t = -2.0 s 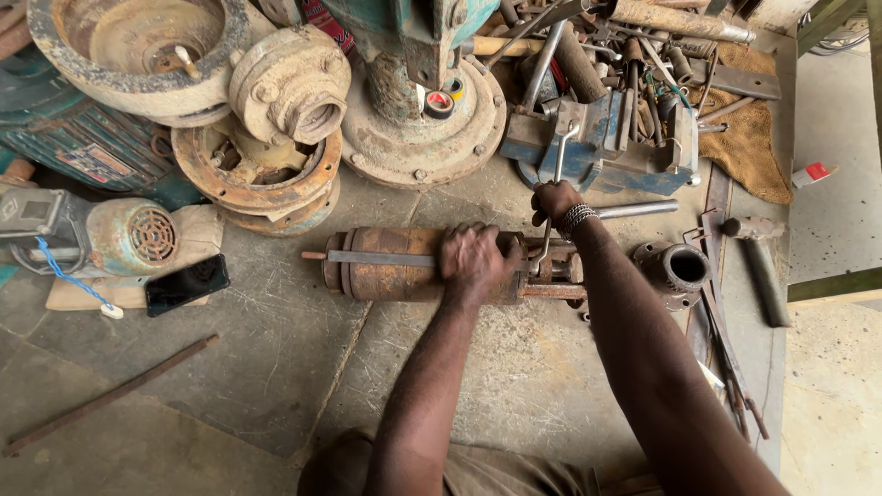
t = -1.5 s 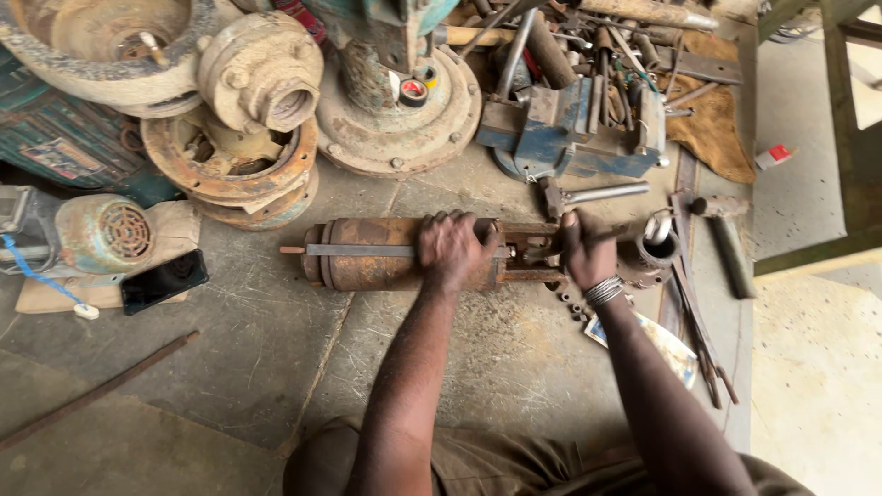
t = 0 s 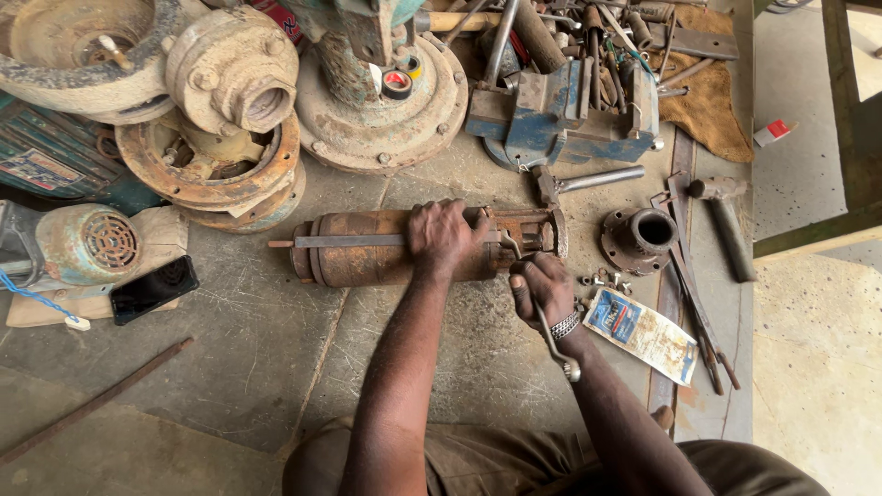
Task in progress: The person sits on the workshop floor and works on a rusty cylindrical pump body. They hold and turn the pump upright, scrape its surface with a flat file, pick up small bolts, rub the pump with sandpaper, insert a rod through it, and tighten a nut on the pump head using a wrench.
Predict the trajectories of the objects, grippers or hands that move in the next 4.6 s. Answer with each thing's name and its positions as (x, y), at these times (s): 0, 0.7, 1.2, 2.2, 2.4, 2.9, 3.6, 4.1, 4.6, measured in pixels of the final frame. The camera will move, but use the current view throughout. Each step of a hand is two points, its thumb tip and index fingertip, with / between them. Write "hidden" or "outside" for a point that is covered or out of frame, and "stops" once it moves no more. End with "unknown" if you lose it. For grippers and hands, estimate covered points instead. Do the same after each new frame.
silver offset ring wrench: (537, 306) (536, 167) (564, 282) (554, 193) (523, 171) (583, 223) (540, 309) (529, 171) (589, 224)
right hand: (517, 265)/(516, 269) (513, 152)/(525, 191) (544, 248)/(543, 260) (530, 173)/(527, 200) (504, 149)/(509, 188) (562, 197)/(554, 214) (519, 284)/(523, 276) (511, 149)/(509, 189) (569, 196)/(562, 223)

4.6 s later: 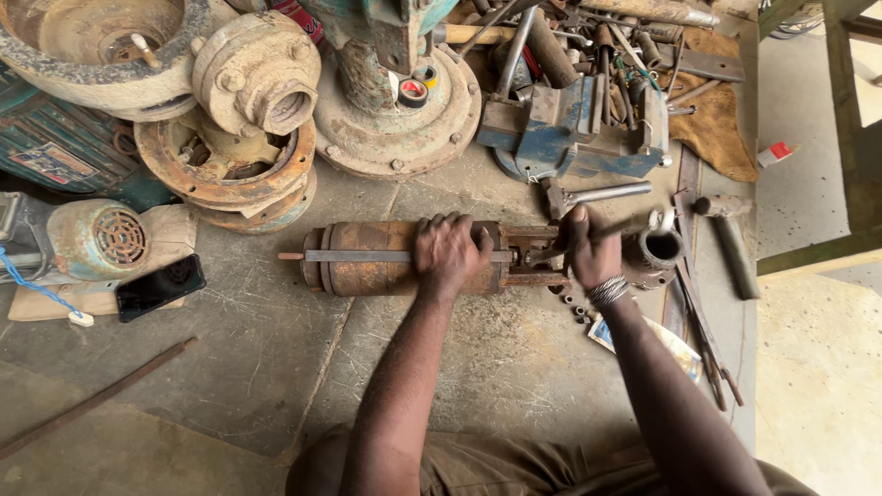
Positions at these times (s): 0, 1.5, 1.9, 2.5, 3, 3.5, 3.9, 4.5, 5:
silver offset ring wrench: (598, 237) (576, 175) (566, 300) (549, 330) (536, 330) (537, 182) (562, 171) (549, 310) (535, 328)
right hand: (580, 209)/(571, 236) (562, 146)/(557, 186) (559, 276)/(545, 276) (523, 314)/(527, 305) (510, 316)/(516, 306) (523, 146)/(518, 188) (543, 157)/(549, 175) (538, 292)/(534, 285) (525, 319)/(516, 308)

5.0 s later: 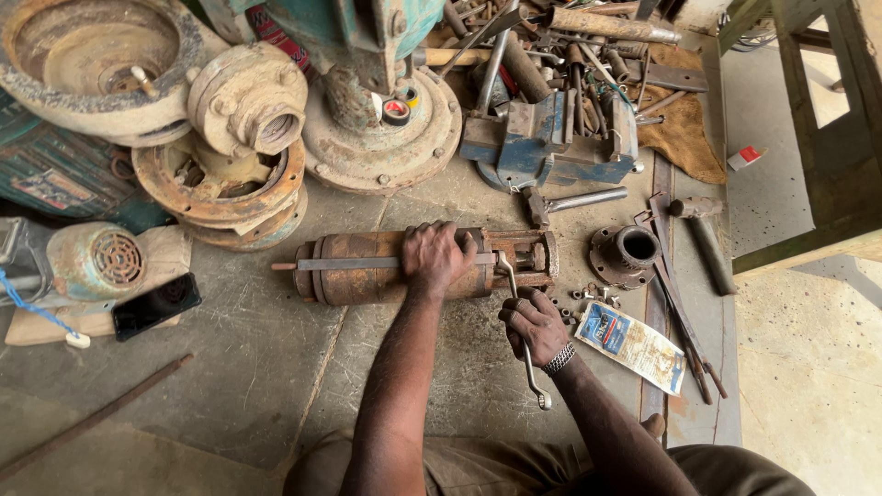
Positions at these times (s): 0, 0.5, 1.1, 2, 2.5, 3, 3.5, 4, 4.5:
silver offset ring wrench: (522, 331) (545, 231) (554, 188) (525, 328) (516, 331) (533, 186) (531, 186) (539, 317) (518, 333)
right hand: (513, 322)/(503, 311) (528, 203)/(510, 213) (536, 165)/(535, 198) (509, 318)/(509, 312) (496, 332)/(498, 322) (513, 161)/(508, 195) (511, 154)/(513, 188) (521, 300)/(520, 298) (496, 337)/(500, 325)

